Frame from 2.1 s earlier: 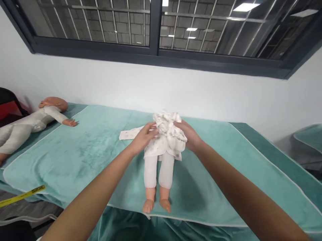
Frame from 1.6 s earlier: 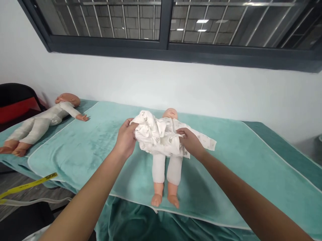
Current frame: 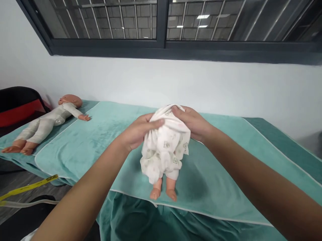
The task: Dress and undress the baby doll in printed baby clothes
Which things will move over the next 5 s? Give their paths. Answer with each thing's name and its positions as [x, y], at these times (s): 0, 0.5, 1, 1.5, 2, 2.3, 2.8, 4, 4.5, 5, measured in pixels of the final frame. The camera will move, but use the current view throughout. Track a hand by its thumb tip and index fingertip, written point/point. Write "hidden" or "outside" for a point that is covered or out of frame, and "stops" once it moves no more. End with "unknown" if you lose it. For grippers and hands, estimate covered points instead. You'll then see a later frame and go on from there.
printed baby pants: [163, 143] [164, 142] [165, 143] [164, 144] [163, 150] [165, 160] [173, 200] [172, 179] [174, 171] [164, 167]
baby doll in printed clothes: [169, 177] [169, 177] [169, 177] [169, 177] [169, 177] [169, 177] [169, 177] [174, 149] [174, 146] [166, 147]
left hand: [166, 123]/[169, 122] [166, 111]/[169, 109] [167, 132]/[171, 123] [169, 133]/[172, 123] [166, 133]/[169, 125] [170, 145]/[170, 137] [179, 195]/[177, 183] [177, 162]/[180, 155] [180, 170]/[182, 150] [167, 144]/[164, 142]
right hand: [172, 108]/[166, 119] [175, 102]/[166, 108] [173, 112]/[166, 113] [173, 113]/[166, 115] [171, 138]/[163, 135] [170, 152]/[160, 142] [182, 196]/[173, 187] [183, 170]/[181, 169] [186, 154]/[184, 153] [186, 158]/[183, 153]

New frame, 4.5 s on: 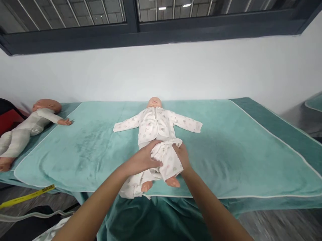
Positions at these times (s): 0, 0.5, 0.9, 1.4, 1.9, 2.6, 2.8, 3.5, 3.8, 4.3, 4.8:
printed baby pants: [158, 164] [148, 162] [143, 157] [140, 162] [140, 163] [141, 161] [141, 163] [139, 189] [140, 189] [138, 178] [134, 166]
baby doll in printed clothes: [157, 139] [150, 141] [150, 141] [150, 141] [150, 141] [150, 141] [150, 141] [150, 141] [150, 141] [145, 146] [144, 139]
left hand: [162, 162]/[165, 142] [146, 139]/[145, 137] [148, 123]/[147, 120] [142, 133]/[143, 135] [140, 139]/[141, 139] [137, 136]/[142, 137] [137, 146]/[143, 144] [122, 190]/[127, 180] [122, 187]/[125, 182] [128, 155]/[130, 161] [136, 139]/[133, 144]
right hand: [171, 145]/[169, 143] [171, 148]/[169, 144] [153, 134]/[155, 133] [141, 140]/[143, 138] [138, 149]/[137, 144] [137, 147]/[138, 147] [138, 140]/[138, 144] [138, 177]/[142, 166] [137, 181]/[141, 173] [135, 171]/[136, 165] [140, 154]/[144, 153]

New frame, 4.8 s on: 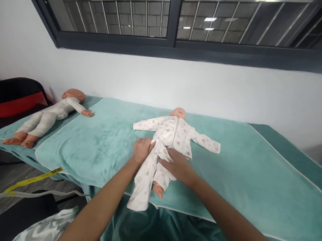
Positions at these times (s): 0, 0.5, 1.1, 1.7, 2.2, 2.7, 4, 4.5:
printed baby pants: [152, 171] [155, 172] [150, 181] [151, 177] [145, 180] [146, 179] [152, 175] [153, 171]
left hand: [156, 144]/[152, 148] [147, 141]/[150, 144] [142, 177]/[140, 182] [149, 152]/[150, 155] [141, 176]/[140, 169] [144, 178]/[143, 172] [153, 159]/[151, 155] [153, 145]/[153, 138]
right hand: [161, 161]/[165, 160] [168, 148]/[166, 146] [152, 164]/[157, 160] [150, 160]/[155, 155] [146, 179]/[149, 160] [144, 187]/[148, 169] [165, 157]/[158, 156] [163, 154]/[158, 151]

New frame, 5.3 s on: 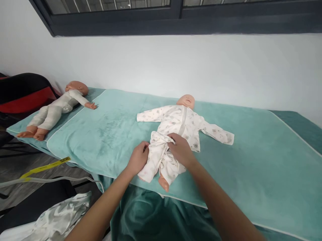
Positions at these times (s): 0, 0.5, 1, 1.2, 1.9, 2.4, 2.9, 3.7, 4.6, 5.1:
printed baby pants: [161, 158] [163, 159] [165, 159] [169, 160] [169, 160] [169, 160] [167, 161] [169, 157] [172, 147] [172, 148]
printed baby shirt: [182, 125] [182, 125] [182, 125] [184, 123] [181, 125] [178, 126] [205, 118] stops
baby doll in printed clothes: [175, 137] [175, 137] [175, 137] [175, 137] [175, 137] [175, 137] [175, 137] [175, 137] [182, 122] [181, 120]
left hand: [150, 147]/[152, 150] [151, 145]/[153, 145] [154, 132]/[154, 130] [178, 136]/[176, 126] [138, 125]/[138, 127] [144, 131]/[146, 130] [159, 141]/[165, 140] [167, 143]/[167, 142] [173, 110]/[172, 113] [167, 117]/[165, 121]
right hand: [171, 143]/[165, 142] [168, 146]/[164, 142] [173, 146]/[171, 140] [185, 135]/[189, 130] [199, 133]/[200, 134] [228, 138]/[227, 143] [182, 152]/[185, 154] [188, 136]/[186, 128] [195, 119]/[190, 116] [193, 119]/[198, 128]

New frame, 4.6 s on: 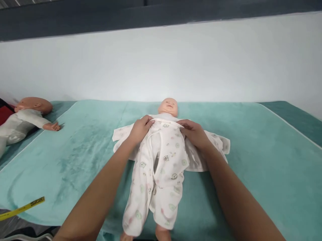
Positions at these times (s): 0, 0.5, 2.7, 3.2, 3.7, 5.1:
left hand: [153, 122]/[152, 125] [145, 133]/[145, 138] unknown
right hand: [181, 130]/[175, 127] [178, 131]/[186, 141] [181, 143]/[183, 136] [182, 138]/[181, 139] [181, 126]/[179, 128] [179, 140]/[176, 137]

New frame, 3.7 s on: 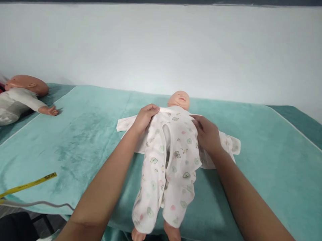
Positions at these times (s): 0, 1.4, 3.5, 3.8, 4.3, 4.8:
printed baby pants: [168, 166] [170, 164] [172, 164] [173, 166] stops
left hand: [161, 110]/[159, 114] [158, 130]/[156, 132] [162, 129]/[158, 128] [163, 127]/[158, 127] [162, 128]/[160, 124] [159, 126]/[155, 126]
right hand: [193, 122]/[190, 124] [191, 136]/[186, 133] [188, 134]/[187, 129] [188, 135]/[184, 127] [186, 135]/[183, 129] [186, 135]/[182, 133]

